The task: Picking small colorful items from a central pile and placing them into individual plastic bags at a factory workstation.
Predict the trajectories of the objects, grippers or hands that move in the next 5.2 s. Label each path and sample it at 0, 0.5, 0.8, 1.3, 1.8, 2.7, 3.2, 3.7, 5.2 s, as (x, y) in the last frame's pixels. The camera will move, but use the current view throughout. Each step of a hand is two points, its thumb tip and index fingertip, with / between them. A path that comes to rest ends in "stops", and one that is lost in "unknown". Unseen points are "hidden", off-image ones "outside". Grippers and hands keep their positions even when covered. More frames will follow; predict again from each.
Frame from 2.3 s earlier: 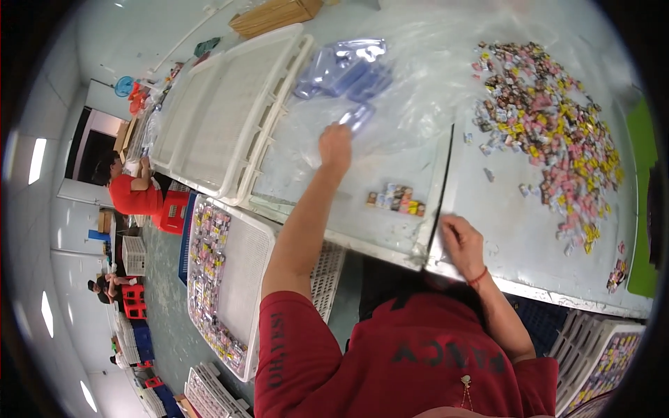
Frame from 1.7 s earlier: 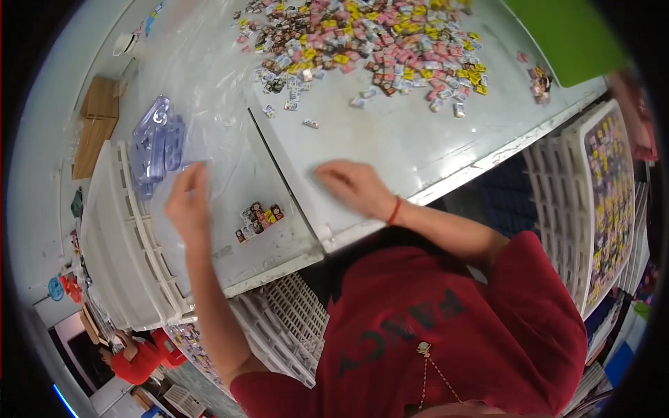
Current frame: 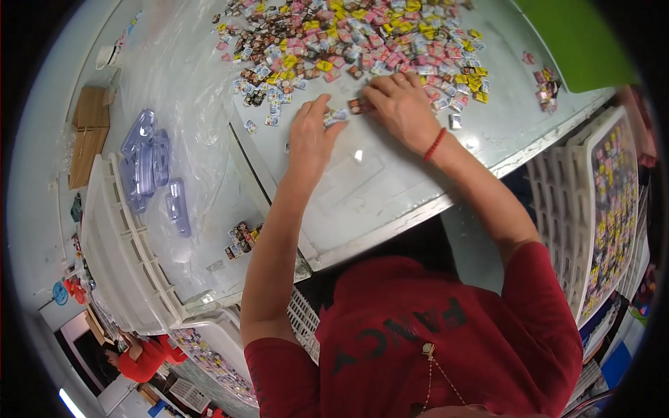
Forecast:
row of small colorful packets: (337, 116) (343, 122) (349, 118) (379, 110) (394, 103) (345, 121) stops
left hand: (344, 125)/(328, 96) (347, 130)/(346, 107) (340, 126)/(335, 106) (372, 83)/(373, 74) (385, 111)/(381, 97) (340, 141)/(330, 113) (327, 144)/(318, 113) (332, 130)/(324, 107) (307, 74)/(301, 68)
right hand: (373, 106)/(366, 91) (367, 118)/(362, 107) (405, 110)/(406, 94) (399, 87)/(394, 74) (402, 82)/(396, 67) (378, 114)/(370, 95) (370, 93)/(363, 77) (369, 95)/(359, 64) (381, 89)/(372, 79)

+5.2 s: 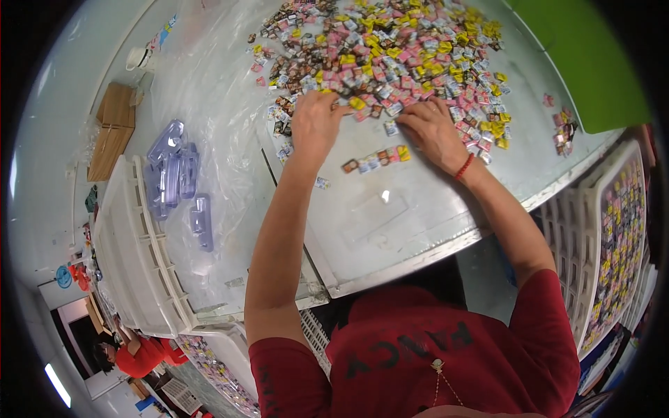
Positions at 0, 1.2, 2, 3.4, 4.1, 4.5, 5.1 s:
row of small colorful packets: (376, 160) (376, 160) (378, 158) (376, 166) (375, 220) hidden hidden
left hand: (339, 108)/(333, 102) (351, 189)/(333, 180) (352, 173)/(348, 156) (367, 178)/(370, 162) (369, 234)/(366, 224) (381, 247)/(374, 219) (387, 246)/(379, 216)
right hand: (409, 129)/(401, 119) (418, 161)/(410, 139) (414, 156)/(410, 136) (393, 166)/(382, 149) (394, 224)/(384, 210) (387, 255)/(391, 211) (385, 252)/(389, 207)

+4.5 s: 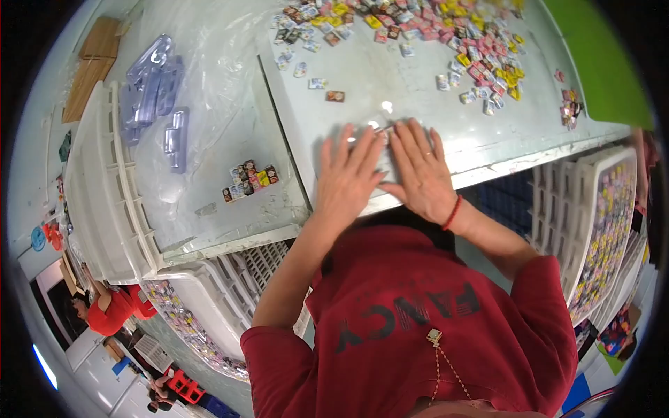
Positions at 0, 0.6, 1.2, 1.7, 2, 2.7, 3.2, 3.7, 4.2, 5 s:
small brown packet: (334, 96) (334, 96) (325, 98) (317, 100) (312, 101) (336, 102) stops
small dark brown packet: hidden hidden hidden hidden hidden (415, 109) (407, 124) (403, 125) hidden hidden
left hand: (377, 175)/(375, 141) (384, 175)/(380, 139) (341, 112)/(343, 100) (342, 110)/(339, 99) (324, 108)/(326, 96) (380, 150)/(375, 119) (392, 154)/(395, 121) (391, 153)/(396, 130) (388, 156)/(395, 133) (432, 95)/(438, 81)
right hand: (383, 184)/(394, 134) (382, 180)/(393, 130) (381, 108)/(377, 72) (290, 42)/(289, 38) (287, 41)/(290, 41) (422, 119)/(419, 103) (419, 128)/(410, 115) (414, 136)/(411, 127) (414, 153)/(406, 131) (476, 107)/(479, 94)

